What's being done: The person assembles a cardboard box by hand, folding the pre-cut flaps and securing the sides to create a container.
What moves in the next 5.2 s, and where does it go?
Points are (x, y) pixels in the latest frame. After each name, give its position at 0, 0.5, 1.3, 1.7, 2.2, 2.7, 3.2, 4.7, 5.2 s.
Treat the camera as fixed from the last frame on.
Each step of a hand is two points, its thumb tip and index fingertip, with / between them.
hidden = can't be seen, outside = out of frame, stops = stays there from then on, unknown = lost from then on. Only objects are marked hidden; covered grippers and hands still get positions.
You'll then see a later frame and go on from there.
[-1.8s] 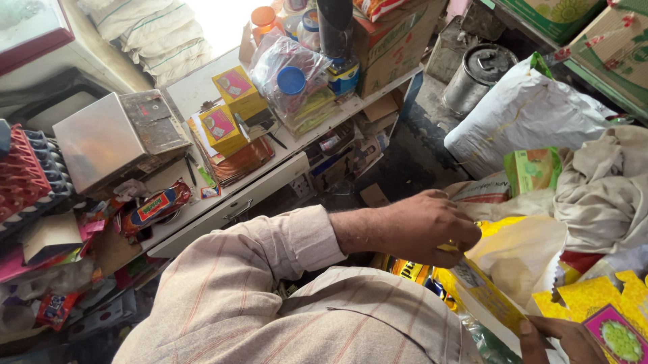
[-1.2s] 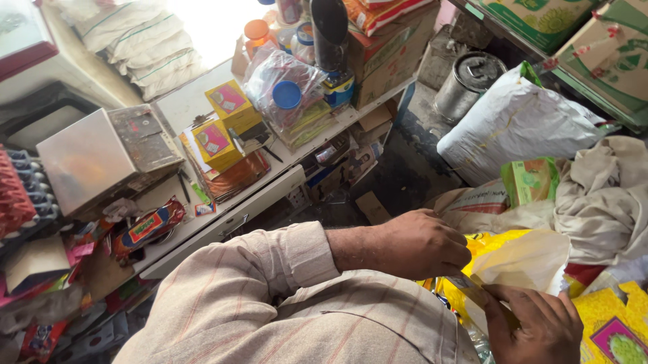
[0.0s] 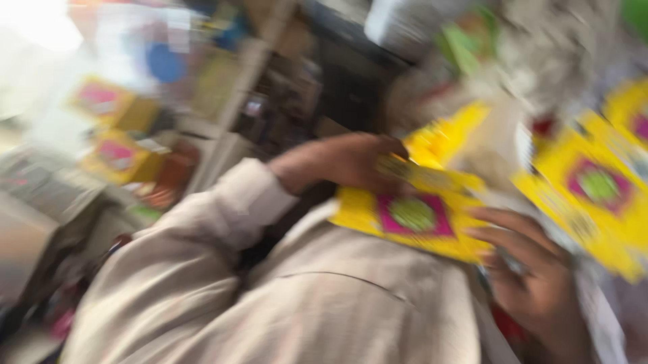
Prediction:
yellow printed cardboard box: (413, 210) (387, 224) (392, 232) (400, 216) (393, 174) (386, 190) (339, 211) (215, 171) (180, 172)
left hand: (399, 196)/(401, 160) (373, 220)/(371, 174) (336, 231)/(376, 167) (365, 217)/(388, 192) (374, 197)/(381, 157) (373, 207)/(370, 184) (332, 211)/(326, 205) (177, 182)/(166, 175) (168, 171)/(162, 171)
right hand: (475, 253)/(475, 230) (435, 201)/(425, 152) (420, 242)/(429, 168) (417, 229)/(426, 170) (420, 208)/(418, 191) (412, 200)/(418, 188) (348, 206)/(342, 191) (246, 152)/(242, 146) (183, 163)/(177, 155)

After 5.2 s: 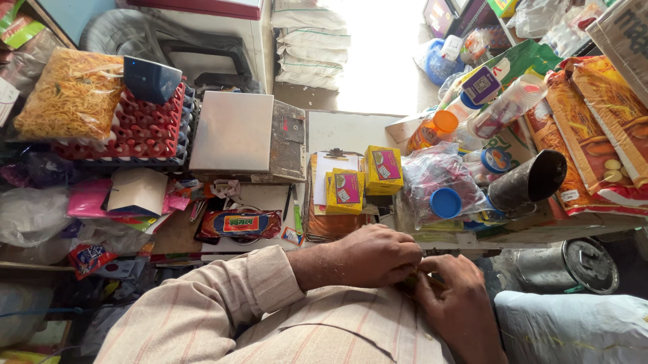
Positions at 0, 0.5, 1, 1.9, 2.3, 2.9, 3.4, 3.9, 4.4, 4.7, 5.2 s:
yellow printed cardboard box: (413, 282) (414, 280) (445, 301) (429, 343) (426, 349) (429, 310) (443, 314) (446, 329) (463, 317) (454, 322) (456, 332)
left hand: (411, 273)/(404, 265) (402, 259)/(396, 253) (416, 275)/(414, 268) (415, 321)/(411, 312) (409, 323)/(404, 312) (401, 298)/(402, 264) (418, 308)/(411, 247) (417, 291)/(413, 260) (432, 297)/(417, 257) (438, 310)/(420, 263) (439, 335)/(431, 288)
right hand: (420, 277)/(424, 268) (443, 285)/(446, 279) (496, 320)/(503, 301) (468, 347)/(471, 343) (467, 350)/(474, 351) (494, 335)/(497, 305) (482, 337)/(475, 318) (493, 347)/(505, 308) (486, 345)/(494, 324) (470, 354)/(470, 338) (463, 360)/(460, 345)

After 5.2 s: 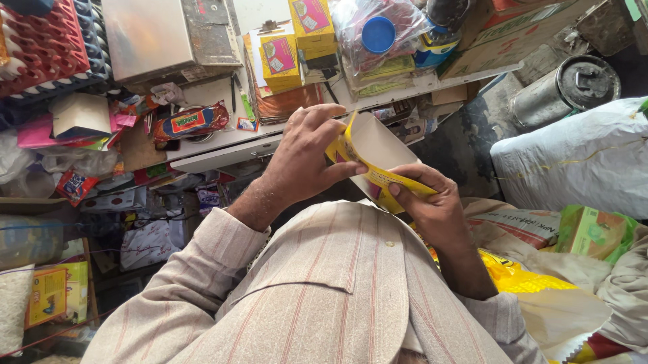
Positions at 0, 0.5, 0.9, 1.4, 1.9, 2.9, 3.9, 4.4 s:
yellow printed cardboard box: (380, 164) (384, 164) (388, 150) (384, 168) (385, 166) (375, 183) (372, 183) (374, 177)
left hand: (362, 170)/(345, 129) (353, 150)/(347, 148) (352, 150)/(350, 144) (363, 166)/(369, 157) (364, 174)/(374, 167) (350, 161)/(337, 162) (344, 164)/(332, 168) (340, 167)/(332, 168)
right hand: (393, 188)/(390, 176) (420, 168)/(420, 154) (432, 152)/(459, 139) (404, 163)/(436, 127) (406, 164)/(429, 129) (411, 169)/(411, 158) (410, 170)/(409, 177) (413, 171)/(413, 174)

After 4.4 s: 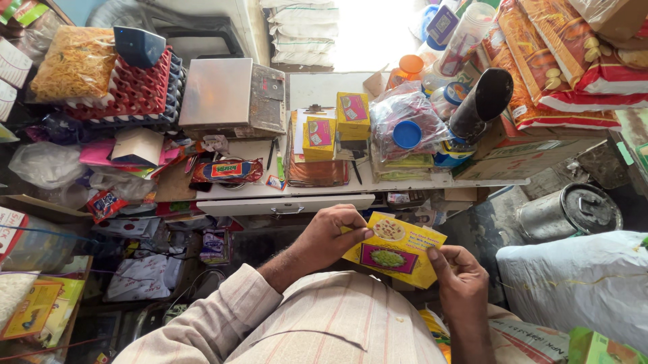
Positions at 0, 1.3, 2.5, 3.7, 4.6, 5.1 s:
yellow printed cardboard box: (397, 250) (476, 215) (484, 222) (471, 229) (475, 220) (463, 222)
left hand: (370, 234)/(362, 233) (422, 197)/(438, 177) (447, 186)/(444, 177) (446, 187)/(444, 180) (438, 176)/(458, 184) (445, 183)/(454, 197)
right hand: (433, 252)/(432, 254) (412, 272)/(429, 253) (539, 211)/(552, 223) (518, 215)/(517, 206) (514, 226)/(521, 231) (500, 236)/(508, 240)

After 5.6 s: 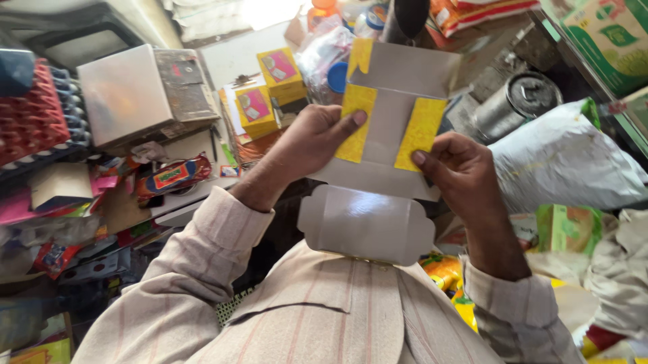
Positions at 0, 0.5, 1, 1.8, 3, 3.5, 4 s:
yellow printed cardboard box: (383, 157) (381, 160) (375, 181) (373, 177) (379, 179) (369, 196) (363, 201)
left hand: (361, 114)/(371, 127) (357, 130)/(336, 144) (357, 133)/(329, 142) (347, 151)/(329, 163) (349, 158)/(331, 172) (345, 152)/(335, 171) (339, 149)/(345, 158)
right hand: (419, 158)/(423, 155) (417, 152)/(423, 154) (430, 140)/(426, 130) (415, 157)/(415, 161) (415, 162)/(411, 162) (410, 160)/(400, 168) (401, 162)/(392, 183)

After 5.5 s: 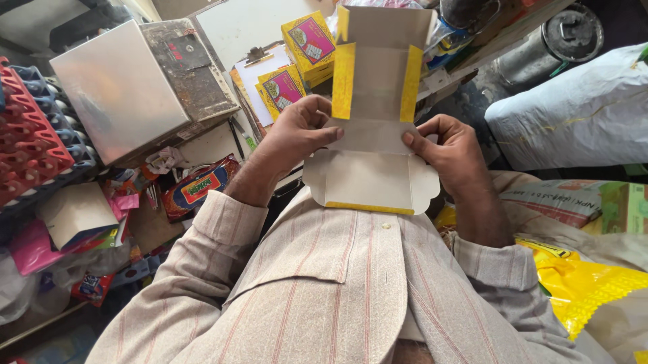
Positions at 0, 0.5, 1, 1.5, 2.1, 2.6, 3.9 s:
yellow printed cardboard box: (373, 121) (377, 111) (387, 99) (409, 98) (408, 124) (421, 137) (416, 141)
left hand: (343, 129)/(340, 113) (343, 119)/(332, 105) (348, 107)/(334, 107) (366, 111)/(353, 110) (372, 129)/(363, 122) (383, 140)/(375, 131) (401, 145)/(406, 139)
right hand: (406, 135)/(413, 138) (414, 126)/(424, 130) (447, 114)/(428, 112) (472, 120)/(467, 120) (496, 152)/(457, 147) (447, 159)/(449, 165) (452, 161)/(449, 166)

